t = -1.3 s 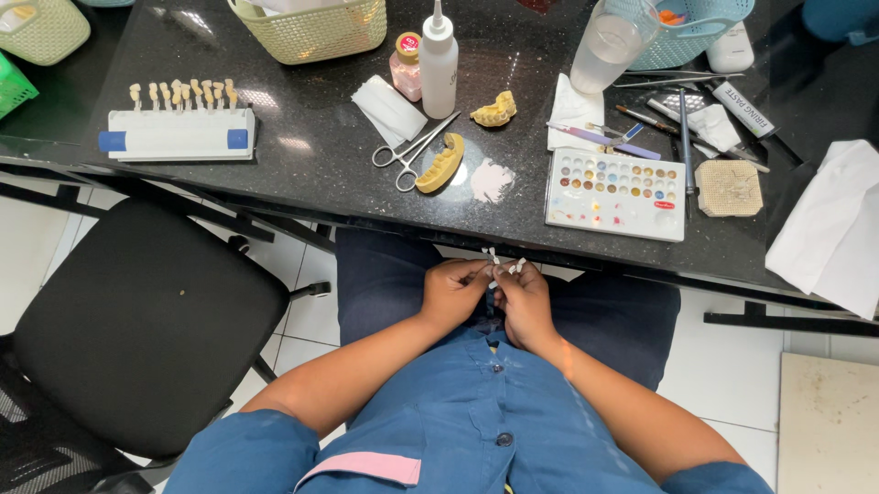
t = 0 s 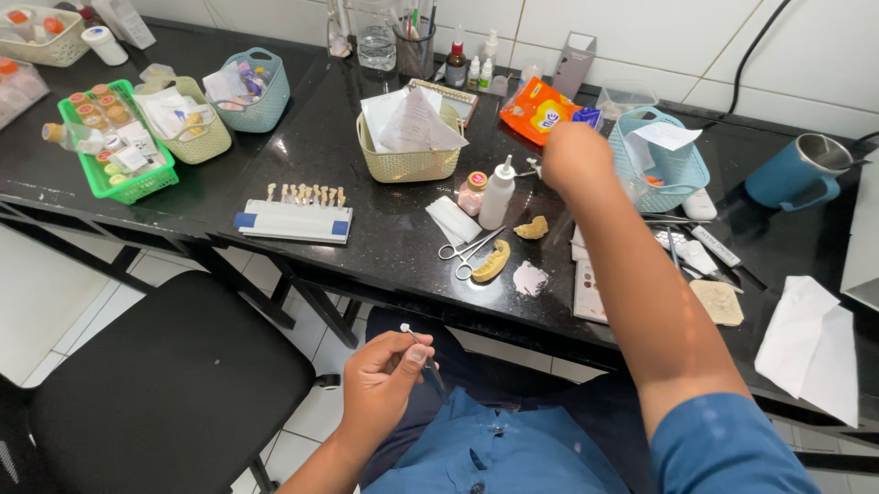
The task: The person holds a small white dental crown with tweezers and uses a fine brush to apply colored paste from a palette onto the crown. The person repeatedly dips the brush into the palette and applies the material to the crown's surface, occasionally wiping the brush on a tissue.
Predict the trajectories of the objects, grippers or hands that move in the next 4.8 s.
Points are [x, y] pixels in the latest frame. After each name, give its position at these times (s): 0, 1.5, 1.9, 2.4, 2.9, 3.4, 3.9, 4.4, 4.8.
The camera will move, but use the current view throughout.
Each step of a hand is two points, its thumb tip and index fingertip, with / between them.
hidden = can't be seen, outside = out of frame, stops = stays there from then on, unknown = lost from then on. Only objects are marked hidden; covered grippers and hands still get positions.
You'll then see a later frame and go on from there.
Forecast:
small white dental crown: [405, 328] [561, 305] [579, 309] [575, 327] [612, 314] [645, 340] [662, 354] [661, 363] [665, 369]
dark locking tweezers: [431, 368] [555, 358] [570, 347] [568, 365] [601, 356] [631, 366] [645, 374] stops
silver curved tweezers: [669, 221] [669, 221] [669, 214] outside outside [799, 398] [748, 385] [730, 386] [701, 383]
left hand: [420, 350]/[426, 343] [560, 364]/[571, 345] [570, 361]/[580, 342] [569, 373]/[579, 359] [601, 366]/[610, 353] [625, 381]/[635, 368] [639, 386]/[649, 376] stops
right hand: [552, 167]/[558, 155] [685, 222]/[684, 205] [697, 223]/[698, 216] [864, 369]/[861, 351] outside/[830, 428] [779, 419]/[760, 410] [753, 399]/[712, 382] [723, 404]/[702, 383] [704, 403]/[698, 382]

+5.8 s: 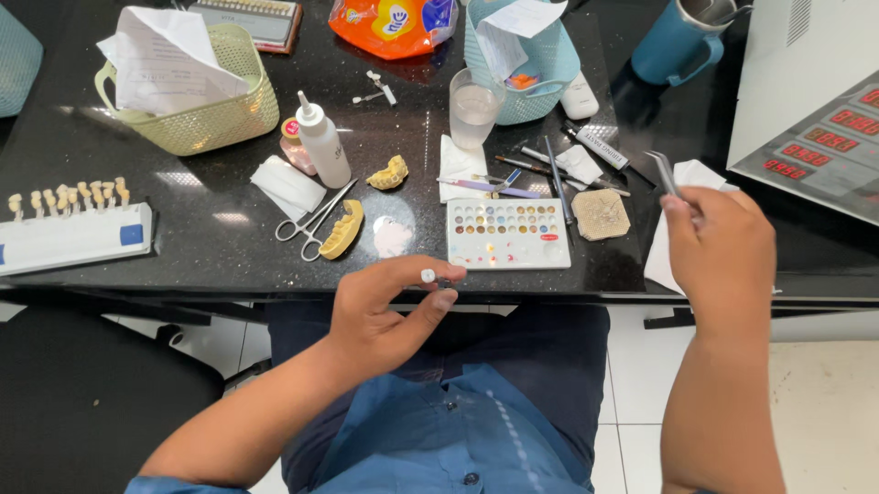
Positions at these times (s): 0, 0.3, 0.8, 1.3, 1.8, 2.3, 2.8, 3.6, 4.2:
small white dental crown: [429, 276] [468, 225] [448, 160] [425, 150] [423, 151] [407, 164] [409, 177] stops
dark locking tweezers: [439, 284] [470, 238] [448, 192] [424, 173] [421, 170] [415, 175] [422, 182] [418, 184] [424, 190]
silver curved tweezers: [668, 181] [557, 130] [547, 116] stops
fine brush with dark blue handle: [558, 180] [558, 180] [556, 163] [510, 80] [508, 127] [669, 68] [597, 199] [667, 178] [676, 168]
left hand: [452, 296]/[449, 274] [472, 255]/[482, 229] [450, 202]/[456, 185] [427, 193]/[433, 147] [428, 189]/[422, 160] [426, 192]/[417, 153] [435, 199]/[424, 159] [433, 201]/[419, 161] [438, 206]/[429, 165]
right hand: [666, 203]/[673, 198] [573, 143]/[573, 126] [557, 183]/[581, 197] [527, 100]/[523, 84] [482, 138]/[488, 125] [627, 85]/[638, 93] [557, 208]/[562, 207] [623, 179]/[627, 180] [643, 164]/[646, 171]

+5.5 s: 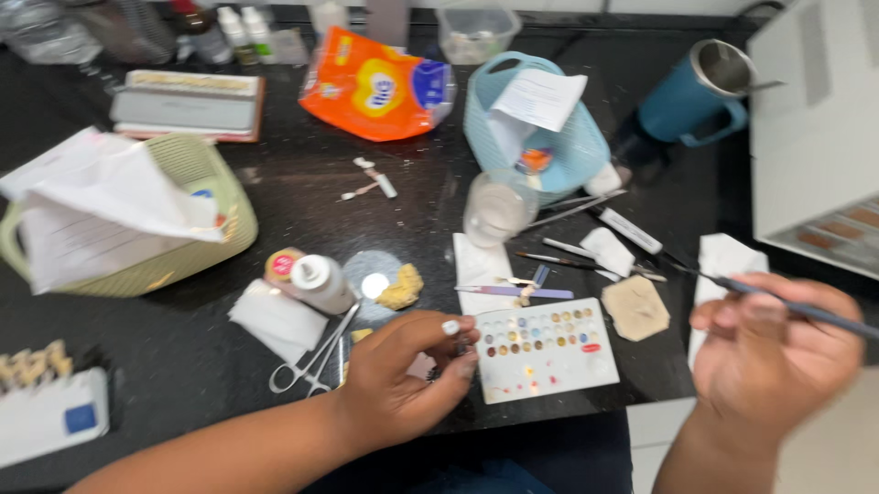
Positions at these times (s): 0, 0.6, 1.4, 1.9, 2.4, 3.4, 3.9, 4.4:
small white dental crown: [450, 328] [443, 298] [453, 321] [455, 322] [456, 320] [461, 323] [462, 323] [458, 314]
fine brush with dark blue handle: [783, 302] [595, 316] [547, 370] stops
right hand: [753, 297]/[762, 295] [531, 306]/[548, 291] [500, 357]/[542, 340] [499, 360]/[539, 344] [497, 358]/[536, 348] [496, 367]/[532, 357] [497, 363]/[532, 354] [497, 360]/[524, 354]

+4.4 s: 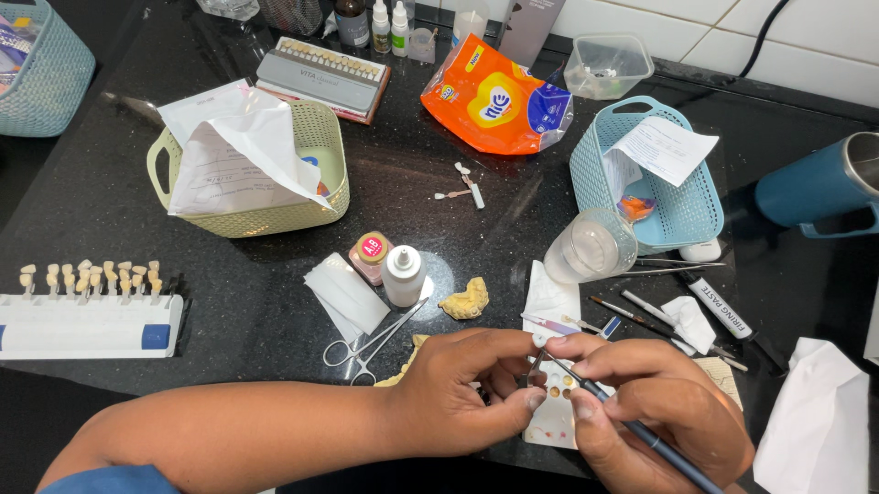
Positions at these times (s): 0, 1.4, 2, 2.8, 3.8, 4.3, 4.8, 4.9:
small white dental crown: [540, 339] [507, 337] [514, 340] [544, 358] [549, 362] [549, 361] [552, 365] [552, 368]
dark locking tweezers: [532, 370] [525, 367] [530, 369] [538, 385] [537, 390] stops
fine brush with dark blue handle: [635, 425] [756, 462] [750, 459] [730, 487] [647, 460] stops
left hand: [533, 400]/[538, 346] [528, 390]/[532, 345] [531, 391]/[535, 342] [537, 411]/[552, 364] [537, 419]/[546, 365] stops
right hand: [582, 397]/[617, 399] [685, 410]/[708, 413] [681, 403]/[703, 408] [654, 437]/[686, 444] [591, 429]/[627, 427] [586, 429]/[620, 428] stops

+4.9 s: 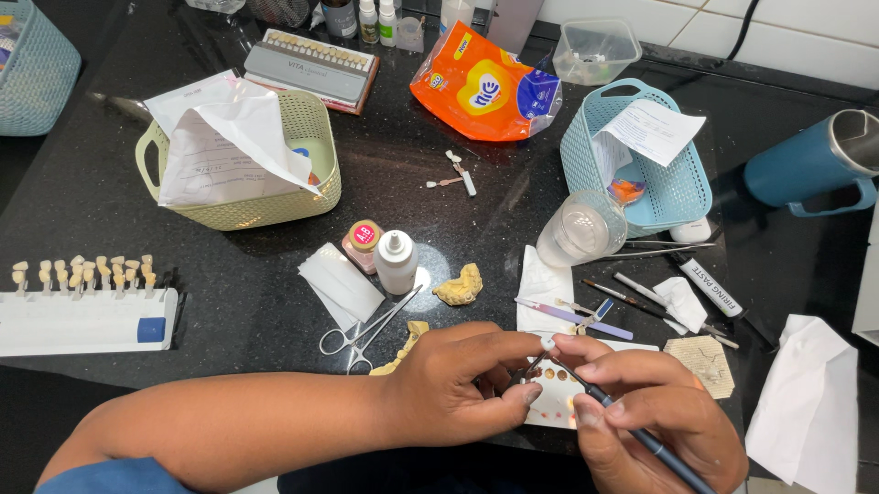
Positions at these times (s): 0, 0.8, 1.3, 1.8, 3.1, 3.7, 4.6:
small white dental crown: [547, 343] [547, 351] [548, 353] [550, 357] [523, 363] [524, 363] [540, 360]
fine brush with dark blue handle: [635, 429] [642, 436] [642, 440] [644, 439] [763, 413] [765, 410] [812, 456]
left hand: [533, 394]/[546, 341] [530, 397]/[547, 350] [532, 400]/[545, 354] [531, 402]/[548, 360] [532, 387]/[550, 352] [535, 387]/[551, 353] [527, 383]/[561, 353]
right hand: [583, 406]/[617, 400] [588, 410]/[620, 408] [585, 416]/[614, 411] [596, 414]/[627, 409] [681, 372]/[701, 370] [677, 367]/[696, 367] [724, 417]/[744, 415]

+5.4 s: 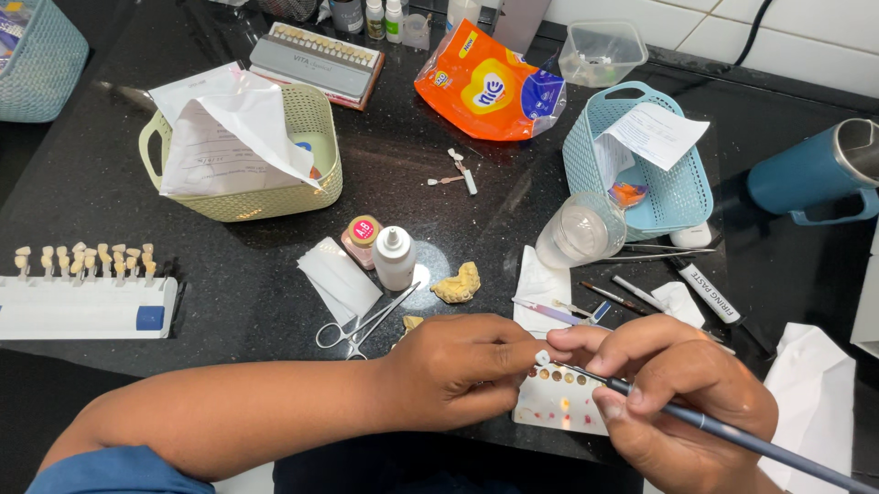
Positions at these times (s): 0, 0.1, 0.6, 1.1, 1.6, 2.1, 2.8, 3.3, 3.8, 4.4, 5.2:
small white dental crown: [543, 358] [543, 359] [545, 363] [545, 364] [547, 368] [547, 371] [549, 373] [548, 376] [550, 376] [549, 379] [548, 385]
fine brush with dark blue handle: [714, 428] [706, 428] [690, 435] [684, 437] [693, 436] [715, 428] [718, 427] [719, 420] [719, 427] [719, 416] [717, 399]
left hand: [515, 385]/[553, 352] [516, 386]/[554, 354] [515, 386]/[550, 358] [515, 387]/[546, 361] [515, 388]/[550, 362] [516, 389]/[549, 360] [517, 391]/[549, 364] [517, 393]/[551, 367] stops
right hand: [606, 398]/[637, 392] [602, 402]/[634, 395] [596, 410]/[625, 407] [594, 408]/[620, 412] [595, 410]/[619, 410] [608, 409]/[622, 395] [613, 411]/[624, 397] [613, 413]/[627, 398] [612, 414]/[626, 398] [615, 410]/[632, 393] [618, 396]/[636, 385]

